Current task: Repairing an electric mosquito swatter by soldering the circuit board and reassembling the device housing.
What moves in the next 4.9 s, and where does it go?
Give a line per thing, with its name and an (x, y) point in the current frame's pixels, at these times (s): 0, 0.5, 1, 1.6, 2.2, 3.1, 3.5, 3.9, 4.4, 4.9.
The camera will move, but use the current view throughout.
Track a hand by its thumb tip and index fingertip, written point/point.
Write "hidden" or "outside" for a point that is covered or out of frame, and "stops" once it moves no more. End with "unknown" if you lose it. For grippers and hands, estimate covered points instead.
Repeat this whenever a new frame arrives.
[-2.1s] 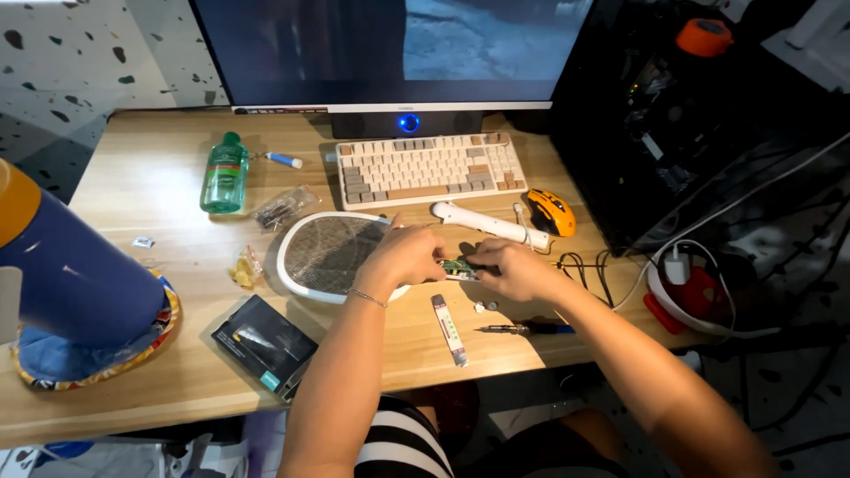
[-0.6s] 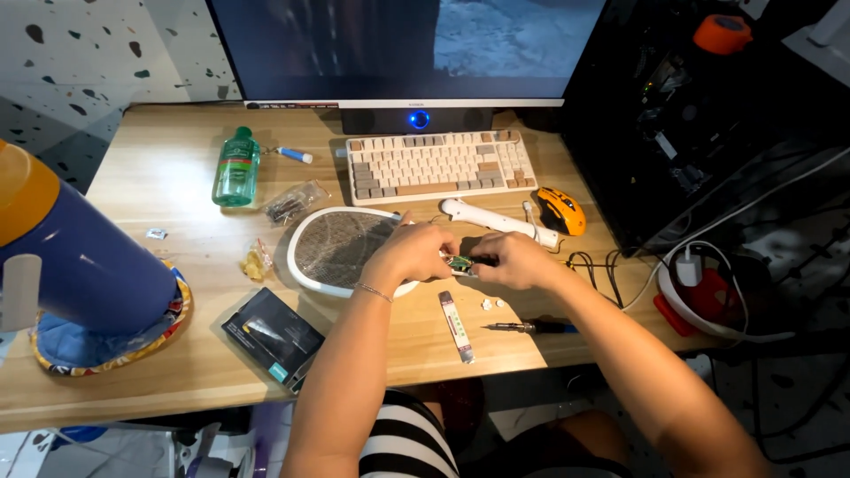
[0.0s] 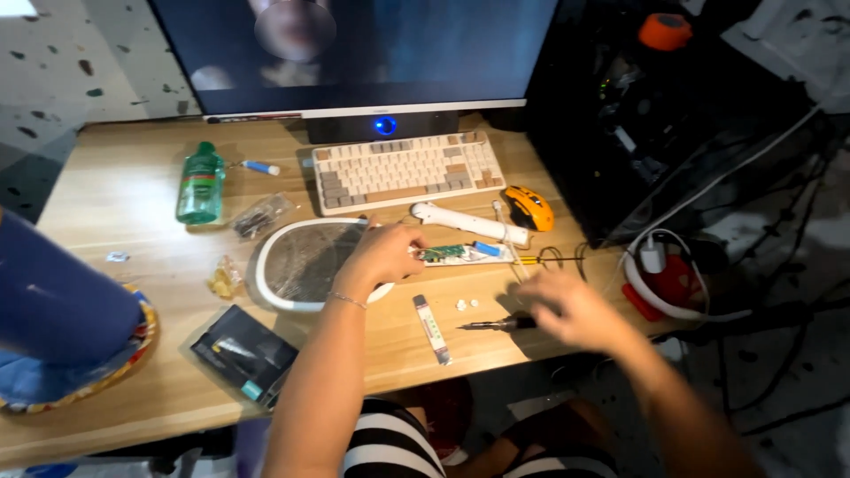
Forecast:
blue and black soldering iron: (513, 323) (504, 322) (470, 327) stops
left hand: (419, 268)/(422, 250) (424, 265)/(423, 245) (423, 264)/(421, 245) (423, 263)/(422, 246) (424, 268)/(424, 250) (423, 272)/(429, 253) (417, 275)/(430, 235) (411, 249)/(416, 241) (410, 282)/(413, 251) (411, 220)/(414, 206)
right hand: (537, 310)/(520, 290) (524, 334)/(517, 314) (486, 335)/(480, 316) (490, 247)/(485, 230) (450, 263)/(444, 243) (453, 266)/(449, 250) stops

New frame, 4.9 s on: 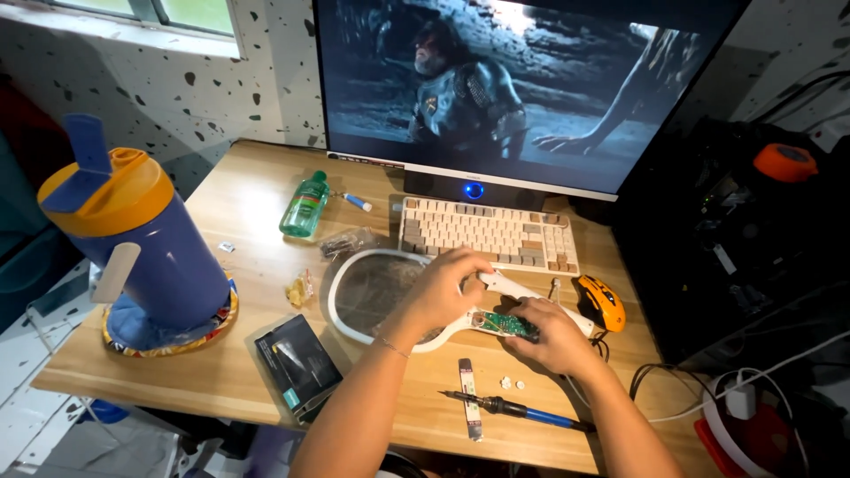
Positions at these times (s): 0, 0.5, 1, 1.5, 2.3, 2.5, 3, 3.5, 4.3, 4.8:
white electric mosquito swatter: (392, 297) (440, 226) (416, 246) (414, 250) (409, 263) (410, 260) (414, 264) (419, 279) (415, 272) (414, 270)
green circuit board: (507, 324) (531, 292) (515, 298) stops
left hand: (480, 285)/(486, 273) (481, 316)/(487, 316) (478, 277)/(494, 272) (492, 293)/(503, 283) (498, 302)/(497, 276) (496, 301)/(505, 291) (492, 295)/(503, 299) (499, 307)/(499, 282) (499, 306)/(509, 301) (502, 312)/(510, 306)
right hand: (509, 344)/(510, 318) (523, 311)/(534, 287) (514, 317)/(524, 289) (515, 315)/(520, 289) (521, 311)/(525, 282) (520, 313)/(521, 286) (519, 310)/(521, 293) (522, 314)/(526, 286) stops

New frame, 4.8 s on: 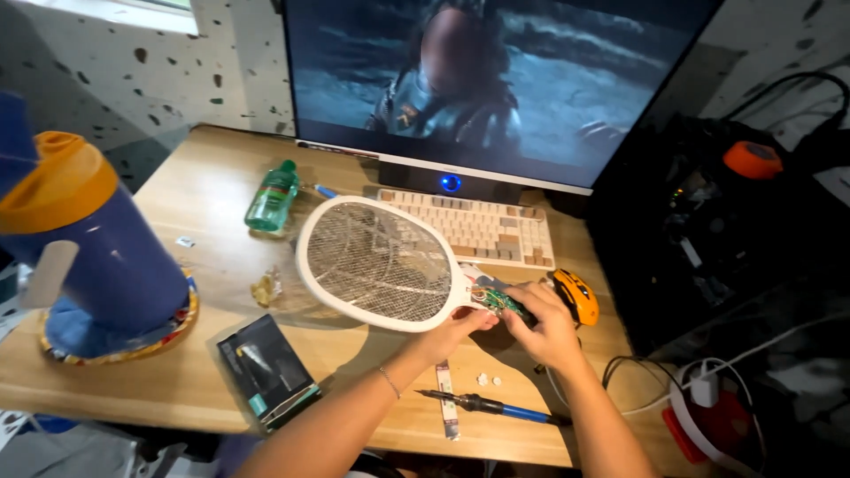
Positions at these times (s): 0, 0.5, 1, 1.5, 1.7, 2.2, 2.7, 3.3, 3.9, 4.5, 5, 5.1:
white electric mosquito swatter: (392, 268) (397, 260) (392, 268) (392, 276) (391, 270) (397, 255) (405, 256) (398, 252) (396, 255) (366, 253) stops
left hand: (483, 312)/(491, 306) (486, 311)/(481, 290) (490, 315)/(490, 298) (494, 316)/(491, 297) (486, 309)/(477, 290) (484, 302)/(474, 292) (484, 305)/(485, 298) (482, 303)/(478, 302) (483, 302)/(480, 302) (464, 288)/(459, 280) stops
right hand: (507, 315)/(511, 292) (510, 315)/(496, 299) (504, 317)/(500, 303) (510, 319)/(508, 299) (507, 319)/(505, 300) (499, 315)/(493, 302) (515, 306)/(510, 316) (502, 311)/(496, 322) (502, 313)/(495, 316) (534, 315)/(526, 306) (537, 303)/(528, 292) (532, 308)/(526, 299)

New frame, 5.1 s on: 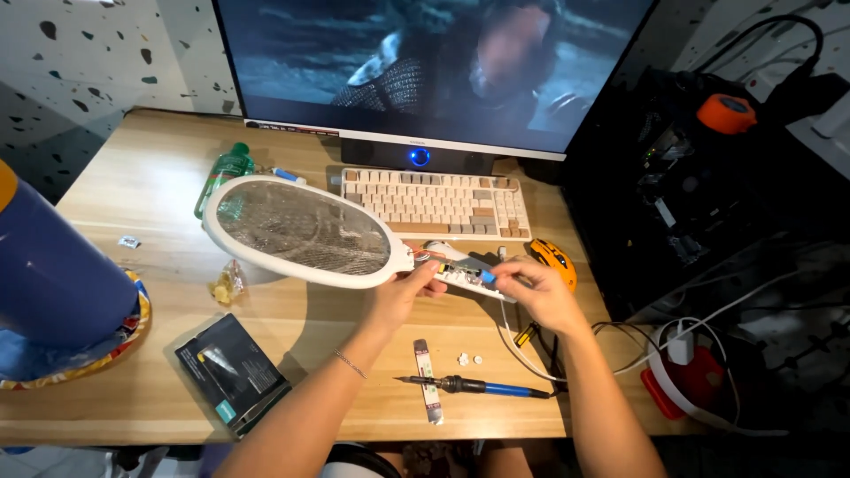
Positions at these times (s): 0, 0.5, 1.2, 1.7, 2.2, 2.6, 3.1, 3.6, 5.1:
white electric mosquito swatter: (319, 236) (317, 237) (337, 233) (343, 229) (340, 230) (341, 232) stops
green circuit board: (458, 266) (448, 258) (460, 289) (461, 290) (450, 279) (453, 280) stops
white charging cable: (513, 344) (510, 338) (540, 316) (524, 323) (524, 355) (520, 358) (519, 355) (521, 356) (529, 346)
left hand: (432, 264)/(432, 258) (424, 263)/(416, 245) (434, 290)/(434, 266) (436, 288)/(433, 266) (434, 283)/(441, 271) (439, 291)/(441, 268) (444, 292)/(445, 277) (446, 292)/(446, 280) (437, 281)/(431, 262)
right hand: (502, 281)/(495, 272) (519, 257)/(510, 257) (532, 272)/(523, 234) (511, 259)/(498, 253) (469, 304)/(464, 286) (470, 301)/(467, 283) (471, 302)/(465, 285) (471, 293)/(466, 283) (476, 296)/(471, 284)

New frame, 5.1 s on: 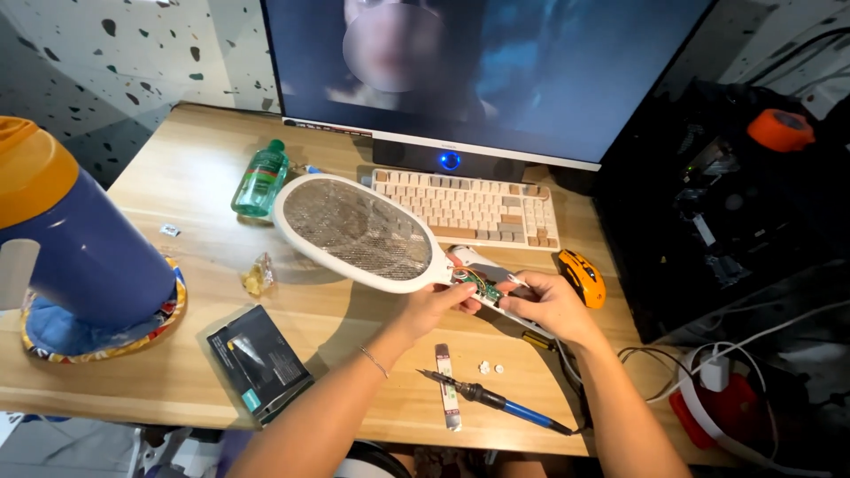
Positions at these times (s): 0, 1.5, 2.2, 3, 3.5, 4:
white electric mosquito swatter: (373, 239) (372, 239) (375, 243) (370, 249) (373, 258) (379, 258)
white charging cable: (564, 360) (566, 364) (566, 364) (562, 363) (571, 361) (512, 310)
left hand: (467, 286)/(461, 267) (467, 287)/(470, 278) (474, 306)/(471, 273) (473, 310)/(468, 274) (479, 312)/(474, 276) (489, 315)/(487, 287)
right hand: (505, 304)/(500, 292) (501, 296)/(494, 292) (506, 306)/(503, 299) (507, 305)/(505, 297) (510, 307)/(509, 297) (495, 319)/(492, 307)

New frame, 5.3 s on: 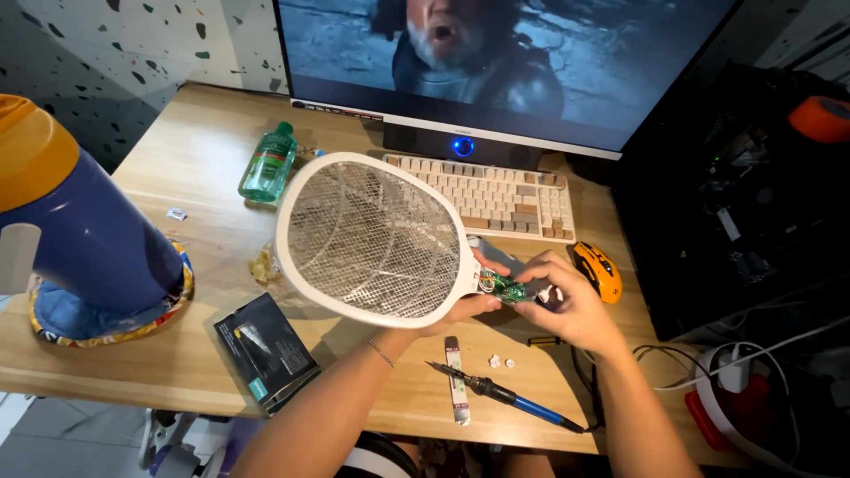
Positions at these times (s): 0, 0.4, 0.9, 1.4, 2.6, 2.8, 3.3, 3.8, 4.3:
white electric mosquito swatter: (385, 246) (378, 255) (375, 253) (370, 241) (368, 241) (367, 246) (369, 242) (371, 238) (371, 234)
green circuit board: (506, 288) (507, 287) (505, 282) (497, 277) (497, 278) (495, 278) stops
white charging cable: (550, 297) (545, 296) (547, 295) (540, 295) (537, 298) stops
left hand: (491, 303)/(488, 266) (495, 305)/(494, 268) (496, 304)/(505, 270) (485, 295)/(490, 261) (486, 297)/(497, 263) (485, 296)/(492, 262) stops

